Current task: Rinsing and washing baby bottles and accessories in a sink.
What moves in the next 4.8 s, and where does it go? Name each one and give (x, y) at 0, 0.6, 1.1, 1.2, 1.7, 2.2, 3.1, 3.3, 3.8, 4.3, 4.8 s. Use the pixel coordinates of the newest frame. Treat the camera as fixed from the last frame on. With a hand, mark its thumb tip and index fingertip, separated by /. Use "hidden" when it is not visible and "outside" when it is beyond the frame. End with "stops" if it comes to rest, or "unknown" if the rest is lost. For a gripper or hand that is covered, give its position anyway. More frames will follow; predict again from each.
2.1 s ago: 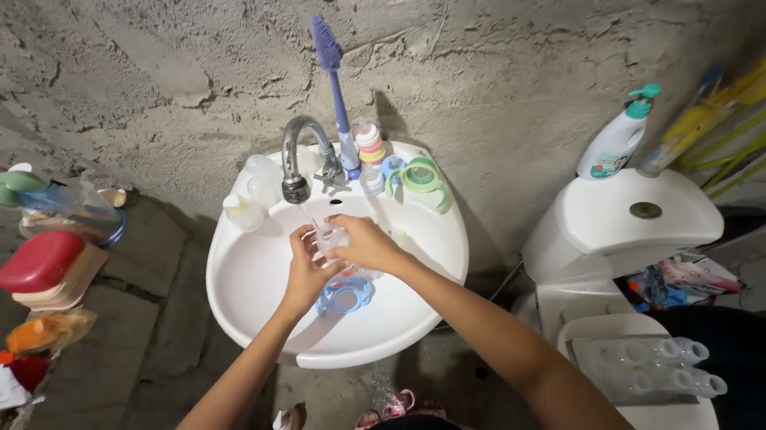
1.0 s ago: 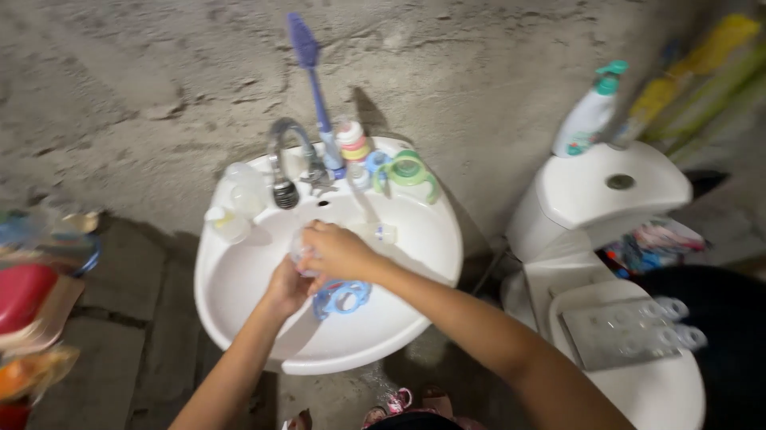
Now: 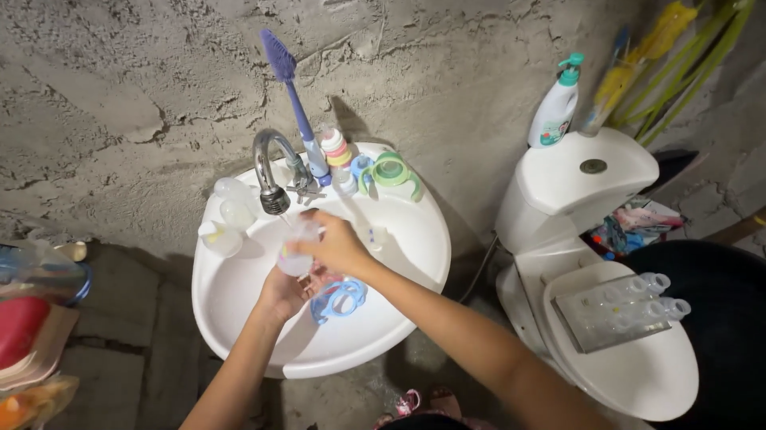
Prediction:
left hand: (292, 248)/(315, 255) (288, 243)/(278, 235) (272, 266)/(292, 269) (270, 269)/(287, 272) (269, 260)/(290, 260) (318, 255)/(300, 212) (286, 269)/(297, 270) (293, 257)/(303, 256) (280, 214)/(288, 187) (293, 210)/(294, 183) (301, 215)/(304, 183)
right hand: (289, 248)/(298, 225) (311, 221)/(313, 236) (283, 243)/(298, 216) (285, 275)/(295, 248) (278, 241)/(293, 227) (321, 240)/(322, 249) (286, 258)/(285, 215) (286, 250)/(288, 220) (280, 216)/(273, 225) (282, 246)/(284, 210) (287, 257)/(293, 229)

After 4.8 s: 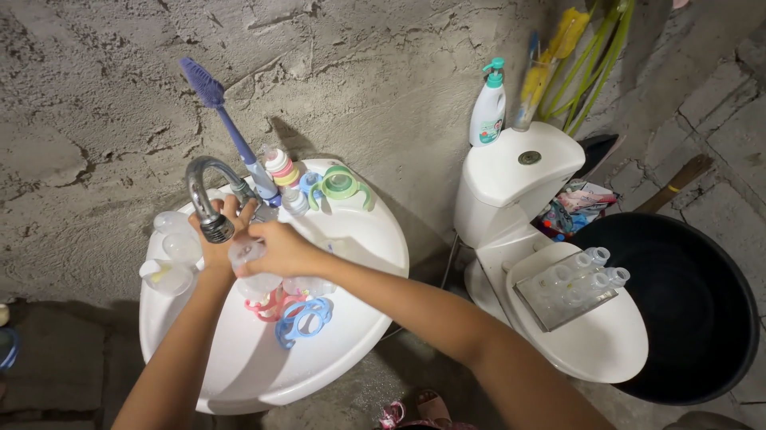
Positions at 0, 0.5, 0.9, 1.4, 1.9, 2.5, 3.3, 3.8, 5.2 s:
clear plastic baby bottle: (253, 268) (266, 248) (268, 253) (285, 276) (408, 269) (610, 298) (603, 318) (597, 340) (597, 340)
left hand: (255, 234)/(253, 203) (233, 232)/(260, 229) (273, 262)/(252, 229) (290, 275)/(272, 244) (400, 267)/(393, 219) (580, 314)/(560, 286) (569, 332)/(564, 321) (573, 315)/(571, 303) (273, 321)/(275, 300)
right hand: (242, 276)/(245, 248) (269, 222)/(275, 207) (290, 242)/(270, 261) (325, 288)/(324, 260) (415, 297)/(411, 266) (611, 300)/(613, 287) (584, 325)/(582, 307) (584, 311)/(582, 292) (247, 258)/(232, 248)

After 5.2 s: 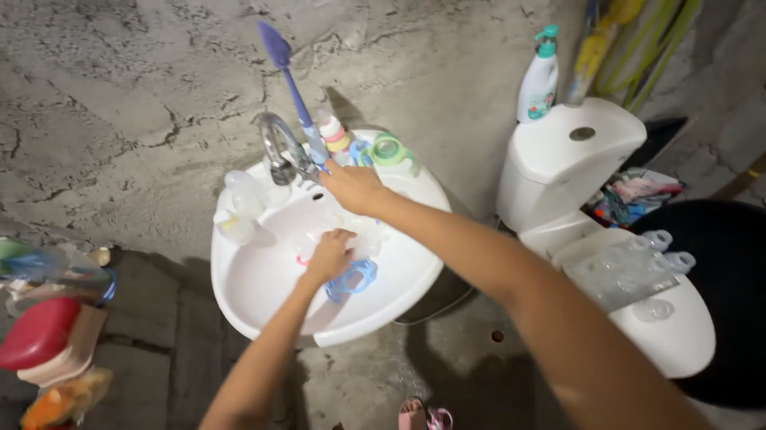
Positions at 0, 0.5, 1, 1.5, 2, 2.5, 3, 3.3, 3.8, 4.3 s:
clear plastic baby bottle: (363, 242) (345, 242) (338, 244) (336, 246) (341, 243) (333, 240) (331, 239) (345, 240) (325, 244) (326, 238)
chrome faucet handle: (314, 172) (329, 166) (325, 172) stops
left hand: (351, 255)/(353, 238) (348, 263)/(336, 239) (340, 256)/(332, 240) (334, 261)/(327, 243) (341, 245)/(341, 218) (326, 234)/(341, 236) (314, 223)/(332, 225) (345, 233)/(345, 215) (320, 245)/(338, 250) (308, 224)/(331, 227)
right hand: (342, 189)/(330, 179) (329, 176)/(323, 161) (331, 188)/(320, 167) (327, 242)/(322, 225) (359, 229)/(344, 242) (325, 249)/(332, 230) (325, 232)/(332, 215) (362, 231)/(350, 256) (311, 250)/(327, 223) (339, 211)/(339, 221)

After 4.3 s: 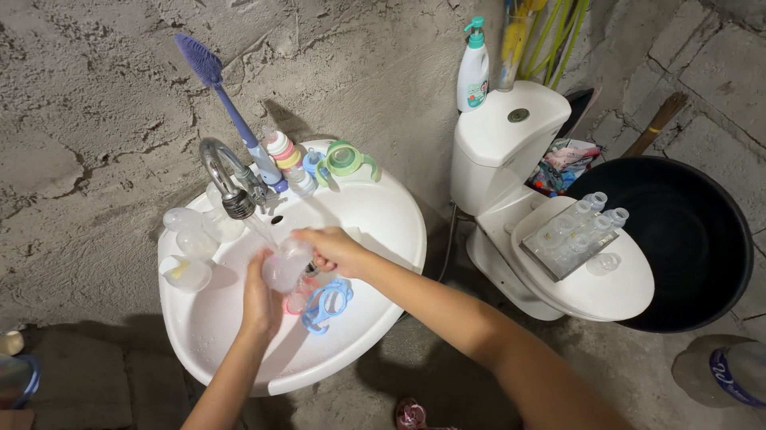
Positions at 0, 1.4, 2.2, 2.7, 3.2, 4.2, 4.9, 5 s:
clear plastic baby bottle: (287, 264) (284, 245) (288, 255) (292, 248) (299, 237) (315, 216) (307, 251) (309, 248)
left hand: (265, 254)/(291, 251) (287, 281)/(265, 257) (274, 208)/(273, 180) (282, 206)/(278, 188) (276, 213)/(287, 197) (281, 267)/(287, 255) (281, 247)/(289, 235) (288, 245)/(292, 225)
right hand: (296, 234)/(298, 244) (273, 256)/(281, 212) (282, 237)/(276, 234) (286, 266)/(290, 230) (290, 240)/(296, 202) (308, 222)/(310, 187) (318, 224)/(318, 221) (329, 225)/(315, 241)

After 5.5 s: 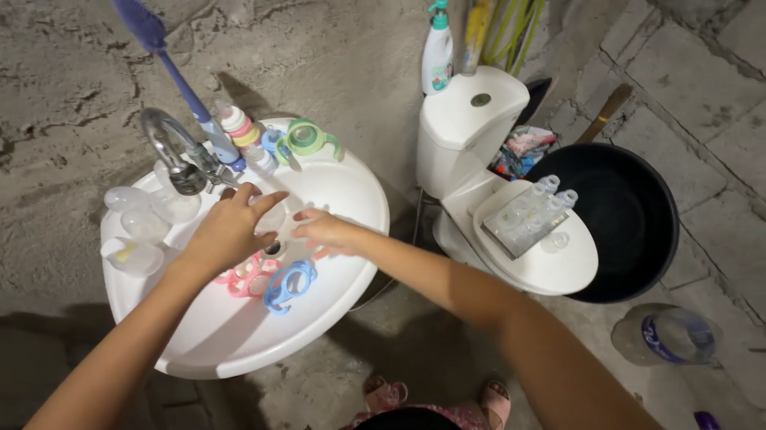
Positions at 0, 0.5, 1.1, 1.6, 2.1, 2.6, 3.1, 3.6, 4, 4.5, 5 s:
clear plastic baby bottle: (270, 219) (303, 200) (469, 178) (598, 204) (573, 217) (557, 214) (571, 239) stops
clear baby bottle with yellow mark: hidden hidden hidden hidden hidden hidden hidden hidden hidden (261, 268) (254, 245)
left hand: (276, 240)/(285, 191) (301, 218)/(307, 171) (445, 196)/(448, 154) (528, 221)/(520, 208) (536, 240)/(531, 232) (556, 224)/(550, 212) (540, 194)/(543, 180) (469, 190)/(468, 171) (382, 244)/(371, 221) (260, 279)/(258, 256) (260, 257)/(245, 229)
right hand: (293, 233)/(293, 219) (331, 219)/(323, 204) (475, 203)/(455, 193) (588, 217)/(594, 195) (568, 223)/(575, 211) (555, 222)/(558, 211) (543, 207)/(540, 202) (512, 187)/(500, 177) (396, 248)/(376, 230) (246, 221)/(229, 211) (232, 198)/(220, 179)

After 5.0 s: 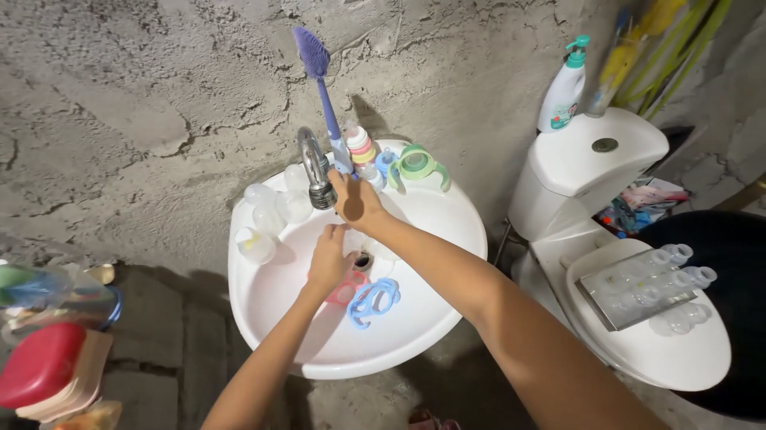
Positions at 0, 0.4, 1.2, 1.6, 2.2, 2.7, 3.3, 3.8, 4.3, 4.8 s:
clear baby bottle with yellow mark: (353, 242) (349, 258) (356, 255) (345, 250) (340, 261) (341, 259) (330, 256) (344, 276) (335, 268) (340, 258)
chrome faucet handle: (340, 182) (338, 188) (334, 204) stops
left hand: (356, 255)/(349, 226) (358, 269)/(338, 243) (347, 247)/(340, 221) (330, 246)/(321, 226) (317, 262)/(336, 275) (316, 236)/(327, 228) (305, 245)/(322, 257) (316, 266)/(328, 276) (318, 266)/(340, 271) (324, 241)/(336, 226)
right hand: (342, 196)/(336, 177) (345, 202)/(334, 180) (377, 245)/(359, 258) (375, 236)/(349, 253) (340, 285)/(329, 250) (358, 239)/(355, 239) (337, 232)/(356, 233) (321, 267)/(341, 243) (316, 260)/(334, 236) (363, 243)/(349, 253)

